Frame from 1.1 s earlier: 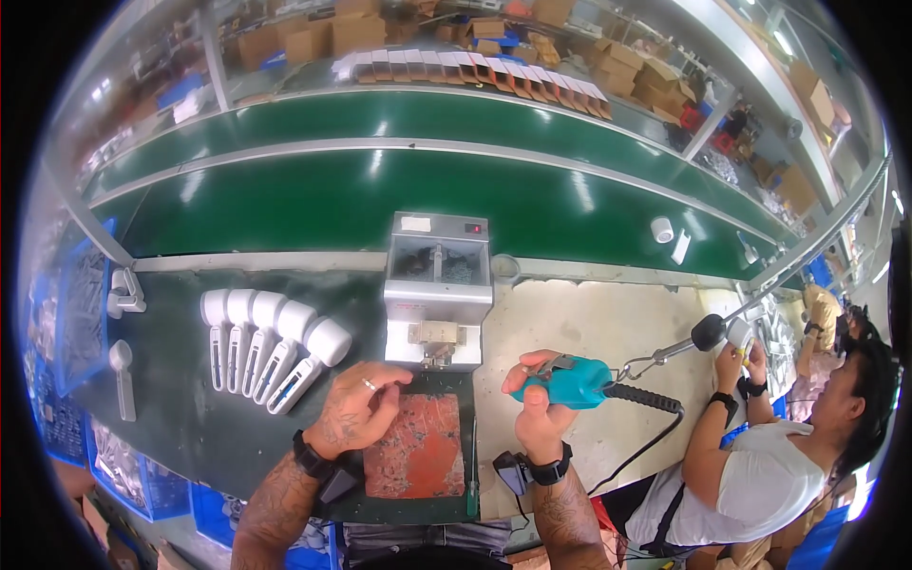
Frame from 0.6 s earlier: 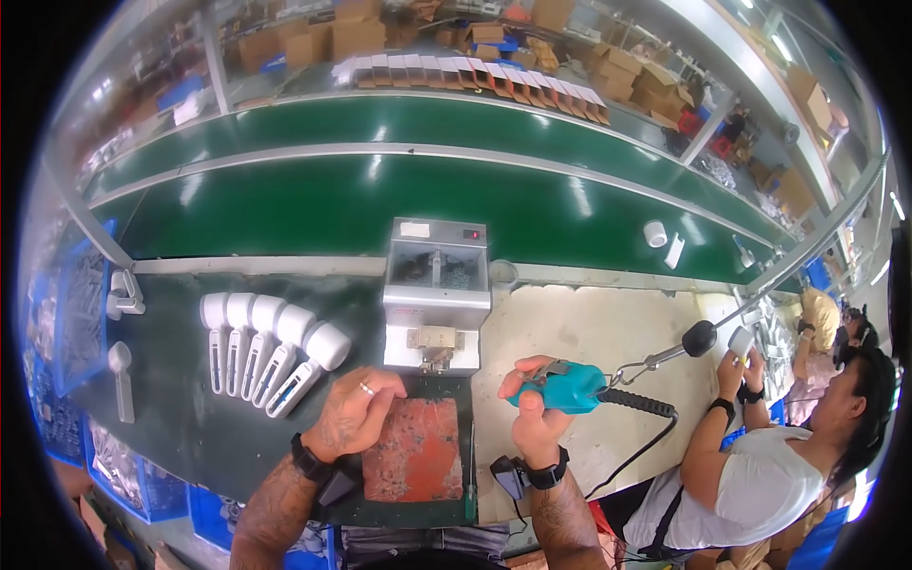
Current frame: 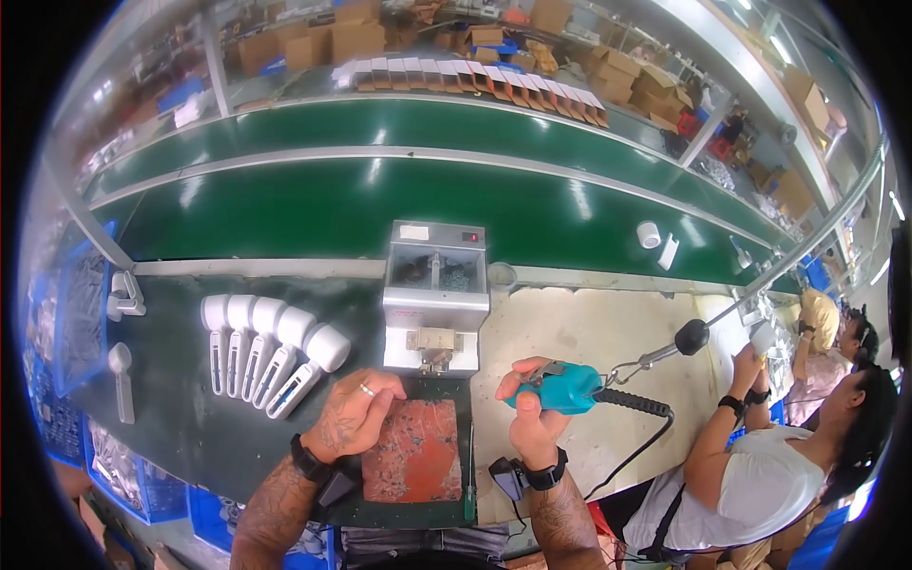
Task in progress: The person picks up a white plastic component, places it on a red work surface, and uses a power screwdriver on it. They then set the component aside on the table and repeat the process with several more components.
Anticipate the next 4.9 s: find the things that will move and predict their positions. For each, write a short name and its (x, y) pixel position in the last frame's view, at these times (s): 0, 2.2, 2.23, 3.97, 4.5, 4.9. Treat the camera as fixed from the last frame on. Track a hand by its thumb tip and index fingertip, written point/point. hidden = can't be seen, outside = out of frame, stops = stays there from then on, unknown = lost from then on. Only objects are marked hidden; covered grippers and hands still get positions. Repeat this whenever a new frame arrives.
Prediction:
teal power screwdriver: (561, 389) (651, 519) (649, 517) (596, 482) (520, 334) (492, 312)
white plastic handled component: hidden (639, 348) (639, 348) (452, 435) (443, 435) (446, 430)
left hand: (385, 389)/(395, 393) (647, 394)/(639, 363) (641, 392)/(635, 363) (453, 447)/(453, 423) (446, 452)/(444, 413) (443, 453)/(443, 410)
right hand: (516, 395)/(524, 364) (623, 539)/(617, 491) (624, 538)/(618, 490) (580, 505)/(551, 428) (478, 342)/(464, 308) (454, 313)/(443, 309)

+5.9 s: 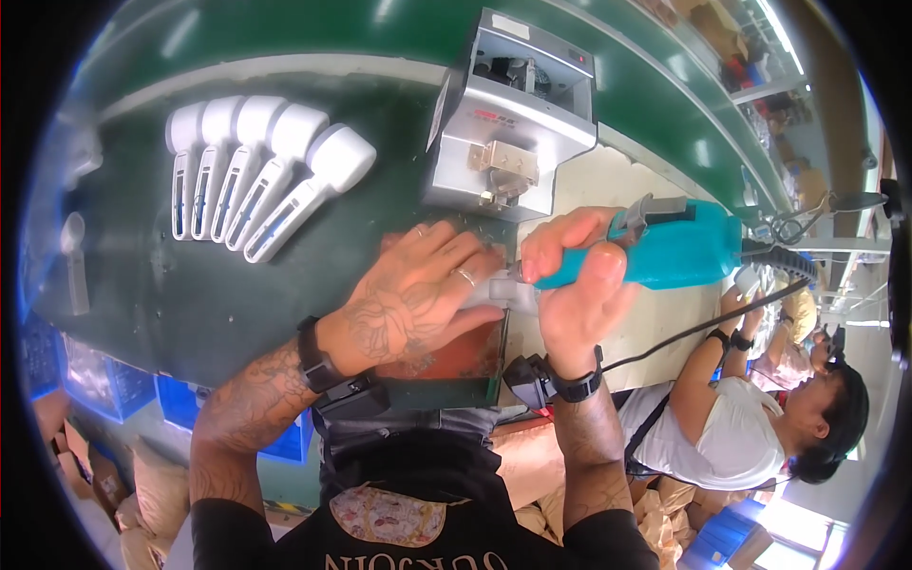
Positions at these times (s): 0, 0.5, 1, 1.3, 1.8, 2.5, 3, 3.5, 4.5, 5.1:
teal power screwdriver: (653, 251) (678, 192) (669, 195) (669, 304) (654, 310) (722, 321) (698, 306) (701, 405) (686, 377) (642, 145)
white plastic handled component: (496, 291) (496, 289) (490, 289) (497, 286) (498, 287) (469, 301) (368, 214) (346, 226) stops
white plastic handled component: hidden hidden hidden hidden (673, 238) (673, 238) (673, 238) (664, 247) (507, 304) (490, 289)
left hand: (486, 313)/(496, 257) (486, 313)/(494, 259) (483, 308)/(492, 261) (481, 298)/(495, 259) (481, 299)/(497, 258) (425, 324)/(435, 301) (371, 233)/(370, 200) (674, 271)/(652, 241) (491, 322)/(495, 289) (481, 315)/(495, 268)
right hand: (614, 258)/(569, 230) (636, 166)/(579, 151) (637, 180)/(582, 166) (658, 327)/(599, 250) (624, 321)/(575, 275) (750, 323)/(714, 265) (683, 294)/(665, 253) (686, 421)/(667, 354) (684, 410)/(631, 313) (596, 120)/(556, 116)

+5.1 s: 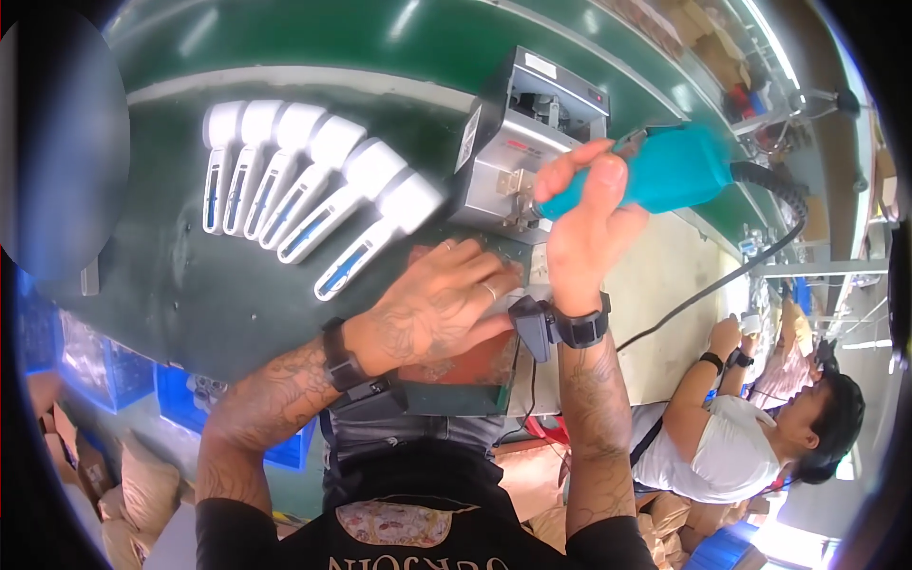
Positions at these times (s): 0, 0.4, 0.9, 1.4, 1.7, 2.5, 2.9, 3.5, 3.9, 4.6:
teal power screwdriver: (648, 174) (674, 270) (655, 279) (650, 255) (659, 180) (666, 324) (651, 322) (672, 313) (716, 291) (679, 302)
white plastic handled component: (506, 301) (519, 304) (511, 304) (515, 304) (507, 300) (516, 305) (511, 307) (508, 330) (206, 189) (184, 160)
left hand: (497, 325)/(513, 281) (502, 320)/(513, 274) (502, 323)/(512, 277) (502, 319)/(514, 275) (497, 318)/(511, 279) (495, 317)/(514, 279) (491, 320)/(514, 282) (492, 338)/(513, 314) (210, 226)/(194, 197) (293, 207)/(258, 159)
right hand: (612, 152)/(577, 146) (654, 269)/(600, 221) (636, 288)/(587, 245) (621, 249)/(580, 232) (626, 158)/(590, 145) (647, 340)/(596, 275) (624, 333)/(583, 289) (671, 327)/(615, 280) (724, 278)/(697, 250) (665, 304)/(644, 258)

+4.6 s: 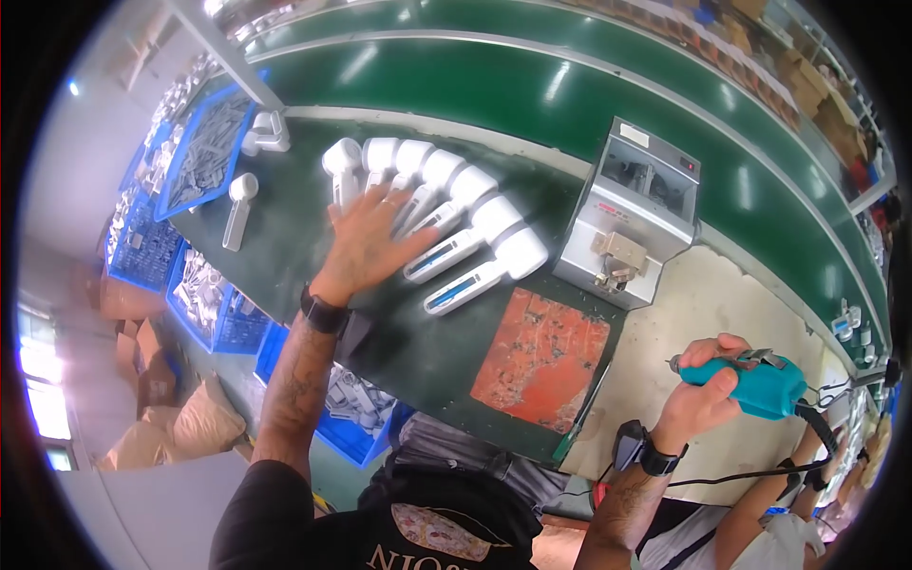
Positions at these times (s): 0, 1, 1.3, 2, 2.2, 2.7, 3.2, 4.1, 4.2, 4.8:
teal power screwdriver: (748, 383) (743, 380) (747, 379) (744, 371) (745, 378) (751, 379) (753, 408) (734, 496) (732, 481) (734, 429)
white plastic handled component: (490, 272) (490, 272) (490, 272) (490, 272) (490, 272) (388, 298) hidden hidden hidden hidden
white plastic handled component: (343, 177) (343, 177) (325, 189) hidden hidden hidden hidden hidden hidden hidden
white plastic handled component: (466, 242) (466, 242) (466, 242) (466, 242) (466, 242) (357, 280) hidden hidden hidden hidden
bunch of white plastic components: (418, 188) (421, 189) (392, 205) (295, 381) hidden hidden hidden hidden hidden hidden
white plastic handled component: hidden hidden hidden hidden hidden hidden hidden (724, 375) (697, 383) (606, 375)
left hand: (427, 235)/(404, 191) (433, 240)/(409, 186) (410, 254)/(389, 204) (292, 385)/(277, 377) (335, 335)/(315, 310) (381, 325)/(366, 296) (293, 327)/(298, 316) (716, 387)/(716, 368) (681, 391)/(686, 371) (590, 387)/(601, 359)
right hand: (728, 379)/(725, 335) (723, 379)/(719, 334) (731, 379)/(723, 336) (741, 370)/(722, 328) (738, 379)/(729, 333) (744, 378)/(731, 328) (744, 409)/(735, 356) (713, 491)/(721, 450) (707, 478)/(715, 432) (717, 449)/(690, 356)

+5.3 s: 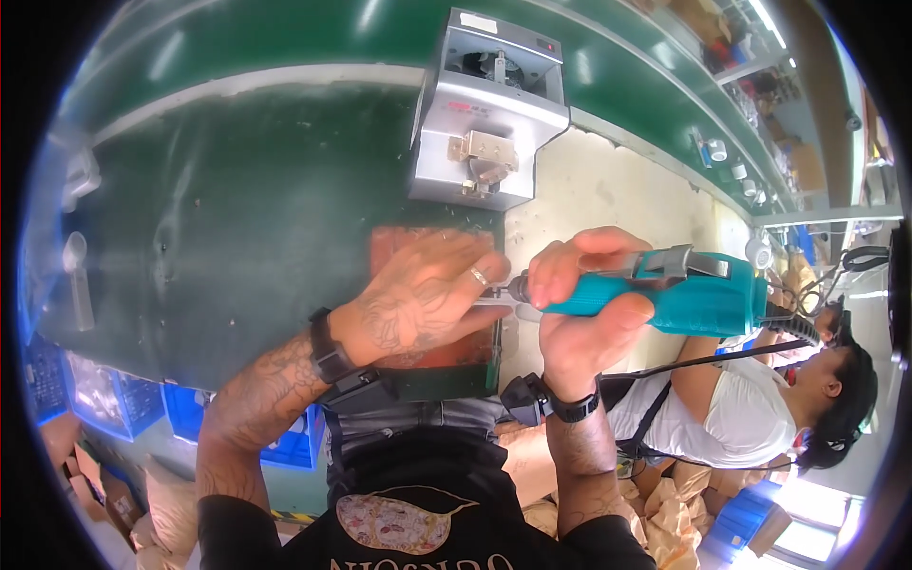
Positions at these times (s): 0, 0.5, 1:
left hand: (492, 311)/(493, 277) (495, 311)/(477, 290) (495, 304)/(495, 277)

